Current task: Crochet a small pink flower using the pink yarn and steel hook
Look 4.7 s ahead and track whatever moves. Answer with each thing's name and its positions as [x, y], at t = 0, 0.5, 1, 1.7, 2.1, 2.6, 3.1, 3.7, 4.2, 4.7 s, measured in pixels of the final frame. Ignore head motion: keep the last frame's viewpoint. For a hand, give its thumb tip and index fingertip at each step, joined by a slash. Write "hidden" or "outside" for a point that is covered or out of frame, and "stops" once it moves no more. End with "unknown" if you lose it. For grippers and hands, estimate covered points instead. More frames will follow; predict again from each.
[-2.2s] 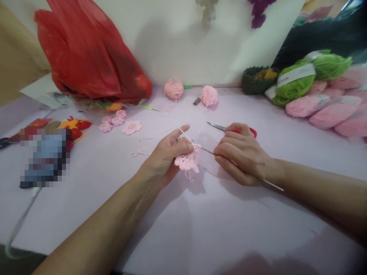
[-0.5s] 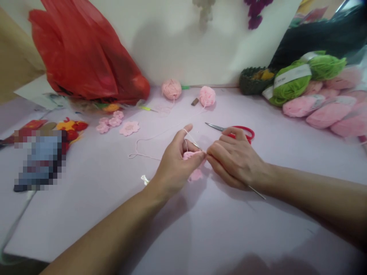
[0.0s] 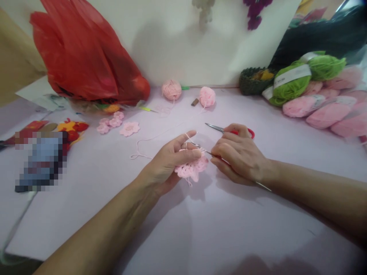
pink crochet flower in progress: [192, 167] [184, 163] [182, 162] [182, 161] [185, 162] [196, 168] [195, 173] [198, 174] [200, 174] [189, 164]
steel crochet hook: [232, 167] [235, 167] [235, 166] [239, 166] [239, 167] [237, 162] [233, 168] [230, 169] [229, 169] [231, 165]
left hand: [204, 152]/[196, 132] [198, 149]/[189, 130] [193, 148]/[189, 130] [193, 148]/[191, 132] [196, 149]/[195, 132] [204, 154]/[205, 136] [209, 155]/[204, 134] [212, 155]/[202, 131] [212, 153]/[199, 130] [202, 148]/[198, 131]
right hand: [211, 158]/[215, 160] [214, 159]/[218, 162] [215, 160]/[218, 163] [217, 161]/[221, 167] [217, 161]/[220, 166] [218, 154]/[221, 162] [212, 158]/[215, 166] [211, 159]/[213, 164] [210, 157]/[212, 161] [213, 157]/[215, 160]

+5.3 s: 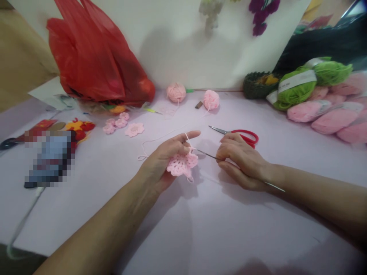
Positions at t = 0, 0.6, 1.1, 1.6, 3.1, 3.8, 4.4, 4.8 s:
pink crochet flower in progress: [183, 164] [200, 174] [204, 174] [203, 171] [188, 168] [203, 173] [185, 166] [198, 179]
steel crochet hook: [239, 170] [236, 169] [236, 168] [238, 166] [238, 172] [230, 170] [240, 169] [239, 169]
left hand: [194, 151]/[200, 134] [210, 156]/[203, 132] [211, 158]/[203, 134] [207, 153]/[208, 137] [199, 151]/[198, 135] [212, 154]/[200, 134] [195, 147]/[195, 134] [211, 157]/[203, 132]
right hand: [221, 164]/[222, 168] [219, 159]/[221, 164] [218, 158]/[220, 164] [221, 157]/[222, 164] [220, 162]/[219, 165] [213, 157]/[214, 160] [221, 160]/[221, 166] [218, 158]/[218, 164]

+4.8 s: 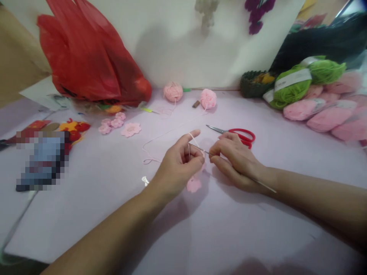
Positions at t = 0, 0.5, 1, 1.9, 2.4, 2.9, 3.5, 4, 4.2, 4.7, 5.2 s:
pink crochet flower in progress: [194, 180] [190, 170] [175, 163] [199, 177] [201, 169] [196, 168] [183, 163] [183, 152] [188, 160] [199, 166] [186, 166]
steel crochet hook: [235, 169] [230, 167] [235, 169] [233, 168] [239, 157] [239, 157] [241, 164] [240, 168] [234, 172] [226, 172] [238, 173]
left hand: [207, 157]/[200, 132] [203, 153]/[199, 137] [185, 146]/[188, 130] [210, 156]/[201, 135] [207, 158]/[203, 137] [205, 153]/[200, 133] [196, 151]/[193, 132] [198, 150]/[193, 131] [198, 149]/[193, 131] [207, 151]/[194, 131] [198, 154]/[195, 135]
right hand: [215, 158]/[214, 164] [213, 157]/[213, 159] [217, 160]/[217, 165] [214, 158]/[215, 162] [220, 148]/[210, 150] [220, 150]/[210, 150] [219, 158]/[204, 158] [216, 160]/[205, 159] [212, 160]/[207, 157] [210, 159]/[207, 157] [215, 163]/[211, 162]

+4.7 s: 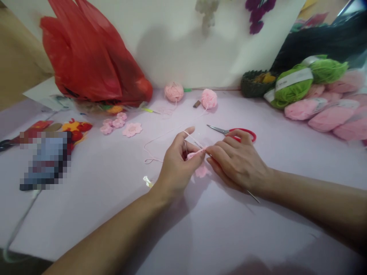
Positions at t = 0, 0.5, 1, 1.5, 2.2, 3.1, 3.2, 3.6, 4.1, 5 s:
pink crochet flower in progress: [200, 166] [187, 165] [192, 165] [194, 170] [196, 162] [187, 166] [185, 167] [181, 168] [179, 169] [185, 170]
steel crochet hook: [227, 172] [239, 172] [245, 169] [238, 170] [236, 167] [238, 172] [238, 172] [239, 173] [239, 173] [243, 175]
left hand: [208, 150]/[195, 130] [199, 154]/[196, 135] [203, 154]/[202, 136] [206, 158]/[207, 137] [211, 154]/[204, 133] [204, 158]/[202, 135] [202, 159]/[201, 135] [200, 161]/[200, 137] [197, 162]/[202, 143] [204, 165]/[210, 144]
right hand: [210, 158]/[208, 157] [216, 163]/[212, 162] [220, 162]/[215, 167] [217, 162]/[209, 165] [218, 157]/[213, 160] [217, 165]/[210, 165] [218, 165]/[211, 166] [218, 169]/[211, 167] [218, 171]/[212, 167] [219, 171]/[210, 171]

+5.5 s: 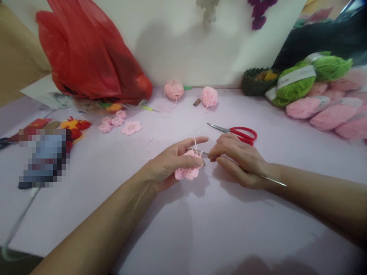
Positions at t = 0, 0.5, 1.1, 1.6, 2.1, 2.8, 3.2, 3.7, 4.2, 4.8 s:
pink crochet flower in progress: [189, 167] [198, 170] [205, 156] [202, 155] [199, 156] [199, 160] [202, 157] [205, 155] [205, 165] [203, 176]
steel crochet hook: [239, 167] [236, 166] [240, 150] [235, 148] [237, 150] [237, 151] [237, 150] [243, 150] [248, 160] [248, 169]
left hand: [206, 163]/[208, 139] [213, 163]/[199, 130] [206, 159]/[202, 136] [203, 158]/[198, 132] [183, 131]/[181, 122] [205, 158]/[196, 128] [203, 144]/[196, 128] [157, 115]/[165, 126] [165, 124]/[163, 119] [172, 117]/[207, 133]
right hand: [220, 161]/[212, 164] [216, 158]/[204, 156] [216, 142]/[204, 146] [213, 141]/[204, 148] [214, 143]/[204, 150] [214, 142]/[203, 149] [214, 143]/[203, 146] [219, 141]/[208, 145] [221, 148]/[207, 151] [218, 158]/[202, 162]

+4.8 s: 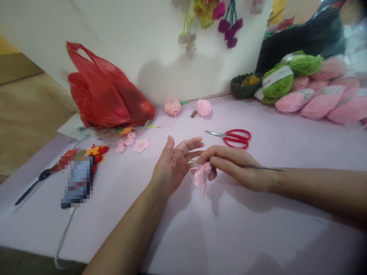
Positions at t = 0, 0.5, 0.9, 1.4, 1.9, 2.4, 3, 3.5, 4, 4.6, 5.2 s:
pink crochet flower in progress: [202, 176] [200, 176] [199, 181] [200, 164] [198, 170] [196, 172] [195, 173] [198, 170] [201, 170] [195, 171] [188, 171]
steel crochet hook: [237, 166] [236, 166] [235, 172] [233, 161] [232, 164] [231, 166] [231, 168] [224, 166] [223, 163] [230, 166] [234, 166]
left hand: [171, 134]/[202, 141] [143, 130]/[179, 126] [192, 146]/[202, 147] [190, 148]/[194, 164] [208, 156]/[200, 138] [207, 158]/[197, 136] [206, 159]/[191, 132] [207, 154]/[190, 136] [208, 154]/[192, 137] [206, 159]/[185, 133] [198, 161]/[186, 135]
right hand: [211, 160]/[200, 166] [209, 159]/[200, 164] [208, 165]/[200, 171] [211, 151]/[207, 155] [207, 158]/[209, 157] [210, 159]/[213, 167] [210, 162]/[213, 169] [207, 158]/[212, 162] [207, 157]/[211, 160] [214, 163]/[217, 167] [217, 163]/[220, 168]

